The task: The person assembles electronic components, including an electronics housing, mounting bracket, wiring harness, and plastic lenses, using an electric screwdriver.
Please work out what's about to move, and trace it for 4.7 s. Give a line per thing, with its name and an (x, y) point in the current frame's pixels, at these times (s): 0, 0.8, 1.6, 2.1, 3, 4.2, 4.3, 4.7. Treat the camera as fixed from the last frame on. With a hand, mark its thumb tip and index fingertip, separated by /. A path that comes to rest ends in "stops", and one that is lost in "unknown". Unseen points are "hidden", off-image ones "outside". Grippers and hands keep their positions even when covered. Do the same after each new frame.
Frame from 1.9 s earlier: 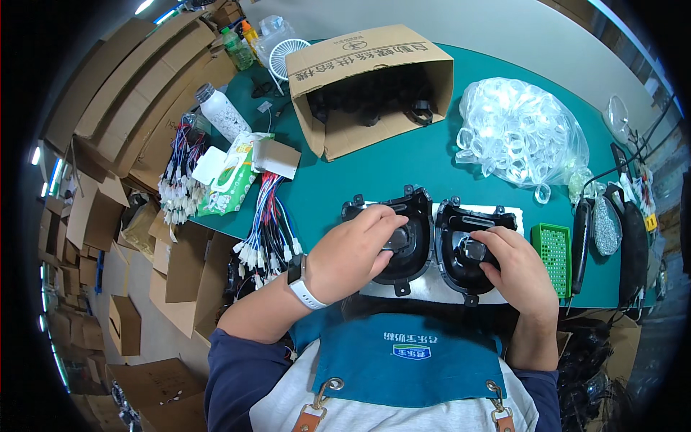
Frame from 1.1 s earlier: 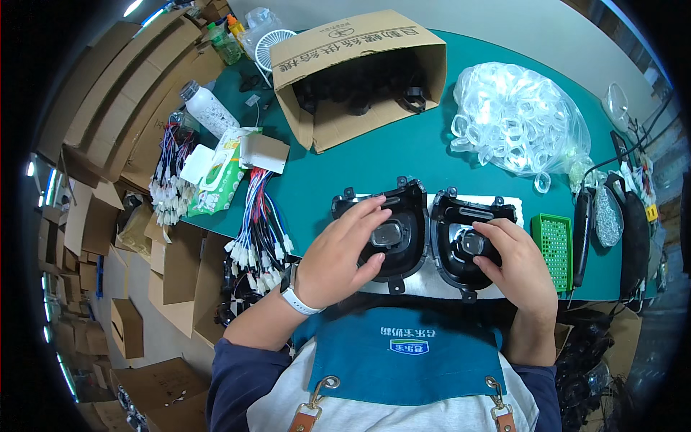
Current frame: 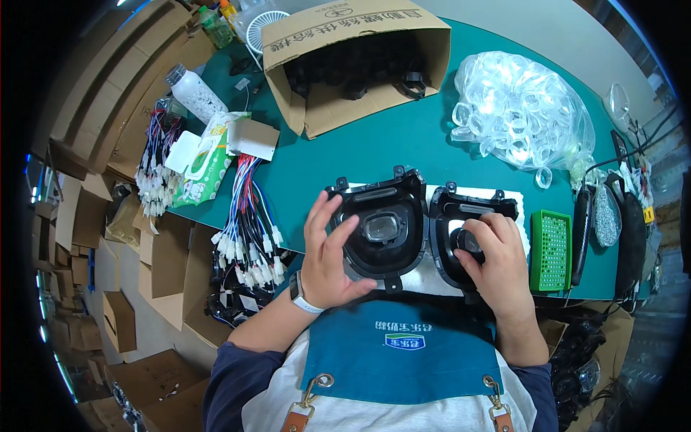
black plastic lamp housing: (381, 229) (381, 229) (381, 229) (381, 229) (323, 184) (312, 175) stops
black plastic lamp housing: (470, 239) (470, 239) (470, 239) (470, 239) (472, 239) (455, 255) stops
clear lens in black holder: (381, 228) (381, 228) (381, 228) (381, 228) (324, 185) (312, 175) stops
clear lens in black holder: (468, 242) (471, 246) (473, 244) (471, 243) (472, 240) (456, 256) stops
silver LED board with wires: hidden hidden hidden hidden hidden (260, 142) (239, 134) (108, 324)
left hand: (380, 285)/(355, 217) (387, 273)/(357, 208) (385, 272)/(357, 209) (378, 285)/(348, 219) (321, 238)/(330, 222) (252, 158)/(260, 118) (236, 162)/(230, 115) (127, 384)/(81, 269)
right hand: (462, 255)/(467, 228) (461, 259)/(470, 231) (478, 262)/(469, 224) (495, 255)/(495, 235) (482, 300)/(472, 277) (490, 289)/(495, 258) (506, 288)/(513, 257) (483, 267)/(487, 236)

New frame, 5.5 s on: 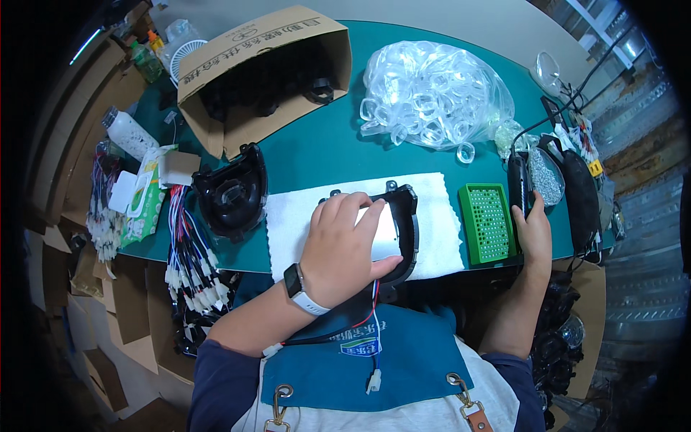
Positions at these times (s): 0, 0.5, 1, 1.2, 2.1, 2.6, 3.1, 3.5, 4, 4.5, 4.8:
silver LED board with wires: (376, 232) (378, 236) (380, 235) (380, 235) (381, 233) (389, 234) (393, 234) (395, 234) (396, 235) (380, 229) (377, 230)
black electric screwdriver: (520, 186) (594, 229) (559, 214) (559, 213) (567, 268) (521, 244) (516, 243) (513, 240) (492, 217) (579, 236) (560, 222)
left hand: (390, 255)/(381, 204) (387, 263)/(382, 207) (387, 264)/(385, 207) (386, 264)/(385, 207) (395, 257)/(386, 202) (403, 258)/(390, 204) unknown
right hand: (514, 210)/(535, 194) (597, 228)/(606, 197) (553, 202)/(564, 180) (553, 205)/(560, 178) (596, 315)/(608, 217) (526, 270)/(529, 184) (516, 269)/(523, 185) (512, 262)/(517, 181) (454, 244)/(475, 164) (593, 250)/(592, 194) (562, 218)/(569, 187)

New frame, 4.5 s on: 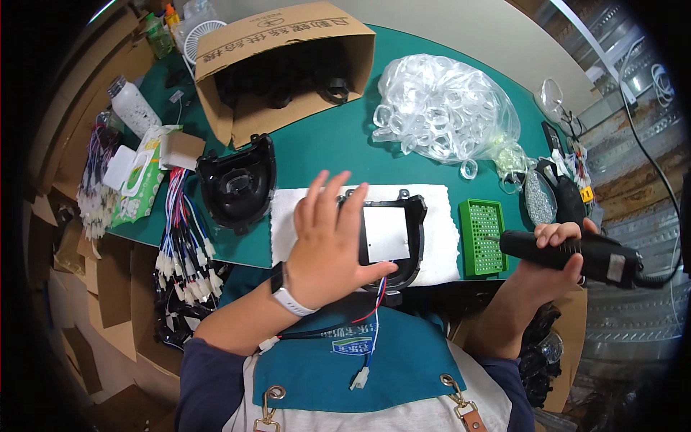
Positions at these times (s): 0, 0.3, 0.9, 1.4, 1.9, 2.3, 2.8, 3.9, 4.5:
black electric screwdriver: (570, 255) (552, 241) (550, 228) (575, 255) (486, 249) (492, 256) (500, 255) (462, 258) (413, 236)
left hand: (385, 266)/(367, 193) (375, 266)/(361, 204) (379, 267)/(378, 210) (382, 271)/(381, 214) (389, 265)/(383, 211) (397, 267)/(384, 207) (380, 264)/(379, 251) (391, 266)/(382, 208) (388, 267)/(381, 206)
right hand: (583, 268)/(585, 219) (555, 238)/(562, 210) (549, 239)/(543, 195) (576, 248)/(593, 225) (504, 279)/(529, 185) (517, 292)/(540, 199) (537, 295)/(553, 203) (464, 297)/(504, 201) (390, 275)/(425, 176)

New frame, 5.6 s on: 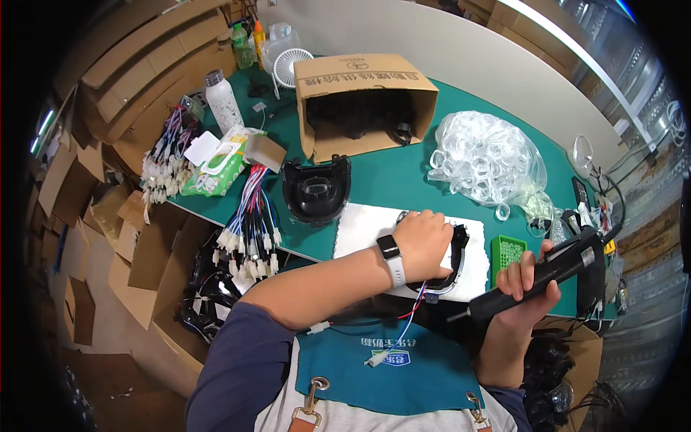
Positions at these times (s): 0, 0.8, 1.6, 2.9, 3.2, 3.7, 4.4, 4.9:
black plastic lamp housing: (317, 189) (317, 189) (319, 187) (417, 253) stops
black plastic lamp housing: (436, 255) (195, 301) hidden hidden hidden hidden hidden hidden
clear lens in black holder: (317, 188) (317, 188) (320, 188) (417, 254) (417, 254) (417, 254) hidden hidden
silver LED board with wires: (444, 256) (190, 299) hidden hidden (271, 155) (173, 105) (420, 247) (419, 250)
black electric screwdriver: (534, 281) (482, 248) (479, 251) (548, 295) (558, 299) (569, 299) (573, 278) (565, 274)
left hand: (442, 272)/(440, 235) (179, 299)/(192, 298) (326, 236)/(327, 217) (273, 176)/(277, 147) (269, 172)/(273, 142) (219, 127)/(162, 78) (420, 271)/(421, 227) (417, 275)/(417, 229)
right hand: (560, 287)/(548, 243) (493, 237)/(478, 218) (491, 243)/(477, 224) (567, 298)/(564, 262) (576, 301)/(574, 266) (585, 305)/(588, 267) (569, 271)/(584, 251) (559, 266)/(574, 247)

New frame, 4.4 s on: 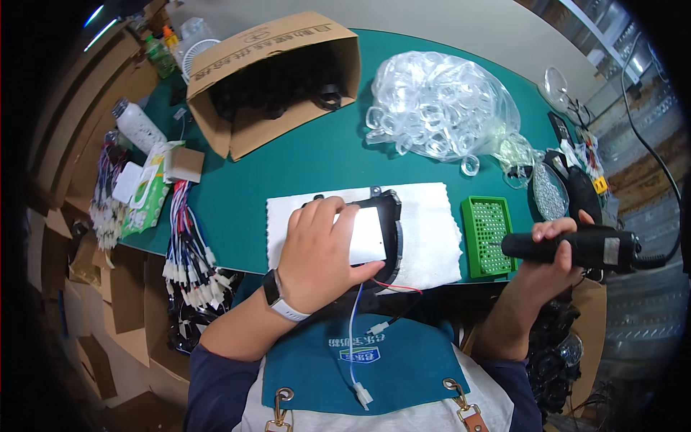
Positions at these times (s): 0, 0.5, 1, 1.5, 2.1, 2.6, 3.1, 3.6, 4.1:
black plastic lamp housing: (358, 240) (359, 240) (356, 241) (359, 242) (362, 241) (360, 239) (360, 241) (373, 242) (369, 242)
silver LED board with wires: (362, 235) (362, 238) (360, 238) (365, 237) (366, 236) (367, 235) (361, 235) (376, 239) (372, 240)
black electric screwdriver: (570, 247) (558, 239) (559, 223) (578, 277) (498, 244) (462, 212) (580, 264) (567, 245) (561, 239)
left hand: (370, 263)/(357, 211) (368, 267)/(354, 213) (366, 266)/(354, 211) (374, 265)/(363, 206) (379, 265)/(367, 211) (378, 260)/(367, 213) (370, 268)/(343, 203) (372, 272)/(360, 203) (367, 271)/(357, 213)
right hand: (564, 241)/(580, 208) (549, 232)/(566, 202) (548, 212)/(568, 200) (605, 299)/(616, 225) (487, 259)/(512, 171) (416, 227)/(440, 158) (590, 271)/(606, 219) (559, 235)/(579, 209) (553, 247)/(563, 203)

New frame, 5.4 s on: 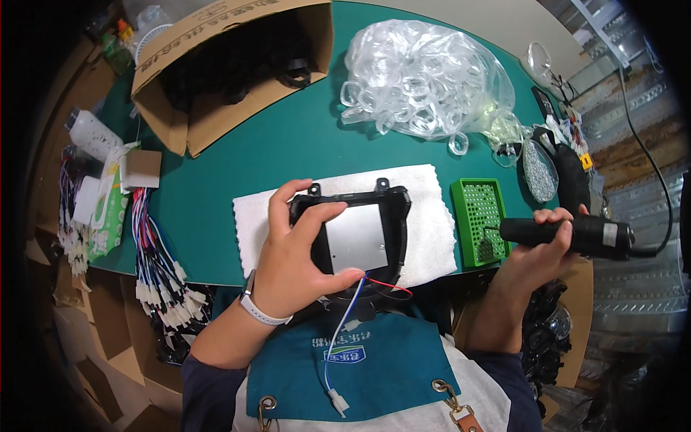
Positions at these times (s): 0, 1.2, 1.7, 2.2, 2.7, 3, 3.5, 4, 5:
black plastic lamp housing: (353, 240) (366, 234) (365, 232) (370, 232) (363, 244) (205, 360) (168, 325) hidden hidden
silver LED board with wires: (356, 238) (372, 235) (370, 229) (371, 225) (364, 242) (191, 354) (155, 321) hidden hidden
black electric screwdriver: (567, 234) (506, 279) (465, 293) (462, 247) (555, 309) (544, 272) (559, 189) (531, 148) (471, 167)
left hand: (354, 272)/(337, 208) (379, 264)/(352, 205) (373, 263)/(351, 200) (373, 260)/(354, 201) (364, 275)/(344, 207) (192, 392)/(187, 316) (157, 330)/(144, 335) (123, 309)/(110, 316) (185, 276)/(155, 255)
right hand: (567, 222)/(583, 205) (508, 363)/(558, 217) (412, 384)/(482, 268) (335, 359)/(355, 183) (572, 364)/(600, 287) (560, 312)/(572, 255) (566, 176)/(569, 161) (523, 171)/(547, 153) (486, 345)/(500, 344)

